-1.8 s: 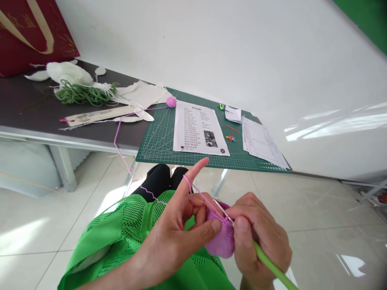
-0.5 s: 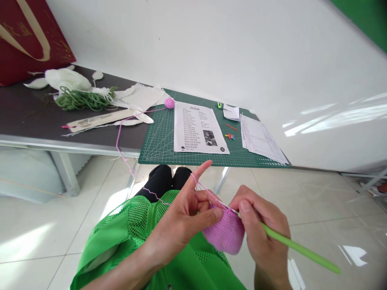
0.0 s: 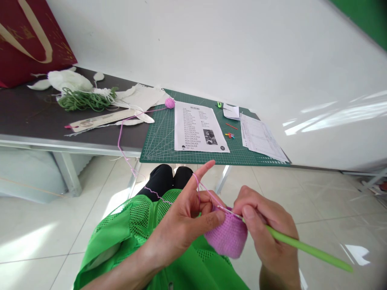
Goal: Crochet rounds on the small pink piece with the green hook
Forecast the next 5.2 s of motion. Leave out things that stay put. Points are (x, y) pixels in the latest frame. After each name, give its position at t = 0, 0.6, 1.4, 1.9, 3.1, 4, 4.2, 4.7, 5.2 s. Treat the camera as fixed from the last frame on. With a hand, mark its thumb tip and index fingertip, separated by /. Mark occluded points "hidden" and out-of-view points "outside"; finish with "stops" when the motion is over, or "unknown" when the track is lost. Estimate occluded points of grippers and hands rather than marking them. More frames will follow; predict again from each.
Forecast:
small pink crocheted piece: (229, 235) (228, 234) (227, 231) (227, 223) (242, 205) (238, 204) (241, 202) (239, 201) (237, 211)
green crochet hook: (286, 239) (282, 240) (275, 241) (272, 242) (288, 243) (291, 236) (292, 234) (292, 232) (288, 224)
left hand: (230, 209)/(214, 162) (232, 209)/(215, 161) (227, 205)/(213, 162) (222, 192)/(211, 161) (220, 205)/(244, 207) (228, 220)/(252, 224) (224, 218)/(248, 225) (221, 215)/(245, 225) (219, 202)/(222, 173)
right hand: (241, 206)/(238, 225) (236, 206)/(236, 224) (238, 203)/(235, 220) (241, 203)/(234, 217) (259, 203)/(250, 209) (261, 198)/(249, 199) (262, 197)/(249, 200) (262, 195)/(247, 200) (259, 193)/(245, 209)

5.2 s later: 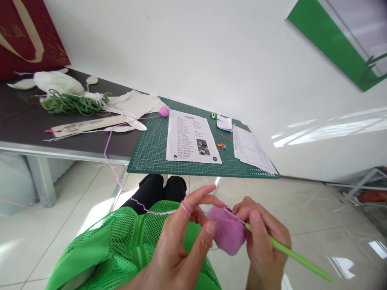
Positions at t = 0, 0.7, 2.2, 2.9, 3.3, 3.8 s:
small pink crocheted piece: (227, 230) (229, 249) (233, 266) (233, 277) (230, 256) (220, 246)
green crochet hook: (279, 246) (274, 251) (299, 268) (307, 277) hidden hidden
left hand: (209, 221)/(214, 189) (229, 229)/(201, 171) (236, 238)/(212, 178) (240, 248)/(220, 180) (231, 235)/(209, 177) (230, 225)/(197, 177)
right hand: (250, 210)/(236, 227) (240, 216)/(231, 235) (250, 231)/(240, 251) (261, 251)/(253, 257) unknown

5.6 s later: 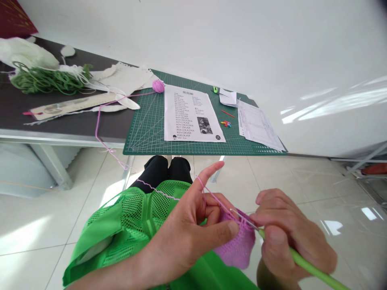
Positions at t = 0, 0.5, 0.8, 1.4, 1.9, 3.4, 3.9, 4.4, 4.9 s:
small pink crocheted piece: (237, 245) (233, 230) (231, 224) (233, 226) (224, 212) (243, 259) (242, 250) (239, 244) (231, 207)
green crochet hook: hidden (277, 242) (272, 239) (280, 235) (262, 240) (326, 260) (287, 257) (285, 251) (282, 245)
left hand: (250, 221)/(223, 162) (245, 216)/(212, 159) (244, 214)/(209, 153) (243, 217)/(208, 154) (240, 207)/(201, 157) (265, 248)/(243, 178) (264, 233)/(237, 172) (268, 233)/(235, 168) (210, 178)/(224, 170)

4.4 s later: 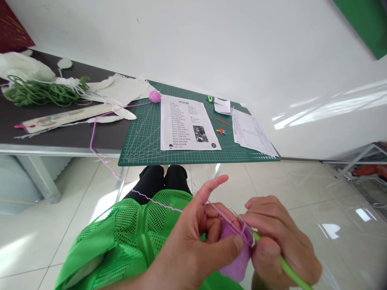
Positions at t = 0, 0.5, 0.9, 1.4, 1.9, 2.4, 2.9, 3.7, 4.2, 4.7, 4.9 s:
small pink crocheted piece: (237, 257) (227, 218) (239, 210) (243, 223) (241, 228) (239, 238) (232, 235) (230, 233) (233, 232) (241, 242) (245, 248)
green crochet hook: (281, 262) (278, 256) (288, 250) (298, 232) (289, 225) (283, 217) (278, 219) (272, 214) (273, 217) (290, 251) (303, 258)
left hand: (263, 244)/(231, 178) (207, 189)/(220, 181) (229, 214)/(241, 230) (222, 199)/(234, 219) (234, 210)/(242, 205) (232, 206)/(228, 233) (227, 203)/(220, 232) (219, 197)/(214, 225) (218, 207)/(218, 233) (225, 237)/(240, 257) (227, 234)/(237, 257)

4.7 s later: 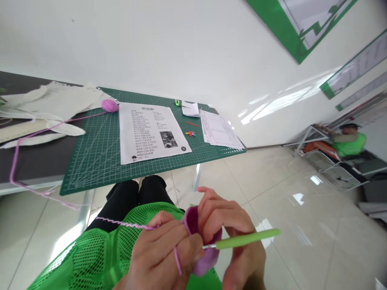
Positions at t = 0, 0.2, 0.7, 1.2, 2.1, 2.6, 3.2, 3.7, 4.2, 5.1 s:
small pink crocheted piece: (203, 246) (206, 250) (204, 256) (201, 251) (274, 244) (268, 243) (260, 242) (212, 272) (209, 242) (194, 237)
green crochet hook: (241, 240) (249, 243) (243, 257) (236, 257) (283, 217) (279, 214) (274, 210) (225, 229) (240, 217) (238, 247)
left hand: (190, 245)/(202, 261) (192, 241)/(199, 263) (206, 237)/(205, 251) (205, 235)/(183, 179) (125, 180)/(122, 195) (140, 200)/(140, 191) (157, 241)/(177, 262) (156, 190)/(171, 184) (191, 225)/(195, 246) (199, 222)/(202, 195)
right hand: outside/(209, 254) (223, 262)/(209, 257) (221, 228)/(212, 252) (215, 229)/(208, 248) (280, 205)/(283, 224) unknown

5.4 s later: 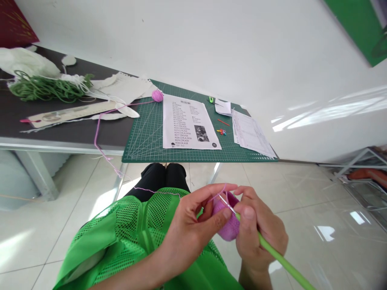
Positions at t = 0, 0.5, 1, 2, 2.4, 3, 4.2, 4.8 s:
small pink crocheted piece: (228, 221) (226, 218) (224, 211) (231, 225) (230, 225) (229, 228) (229, 222) (228, 224)
green crochet hook: (268, 247) (261, 242) (254, 239) (271, 241) (269, 239) (269, 238) (265, 239) (262, 238)
left hand: (235, 209)/(238, 190) (233, 205)/(232, 186) (226, 202)/(229, 178) (234, 205)/(237, 171) (234, 209)/(237, 174) (236, 207)/(233, 171) (232, 203)/(223, 169) (236, 199)/(222, 171)
right hand: (240, 206)/(235, 227) (241, 205)/(230, 217) (244, 208)/(226, 206) (246, 205)/(235, 216) (246, 204)/(235, 214) (234, 207)/(232, 214) (247, 201)/(230, 210) (255, 210)/(233, 210)

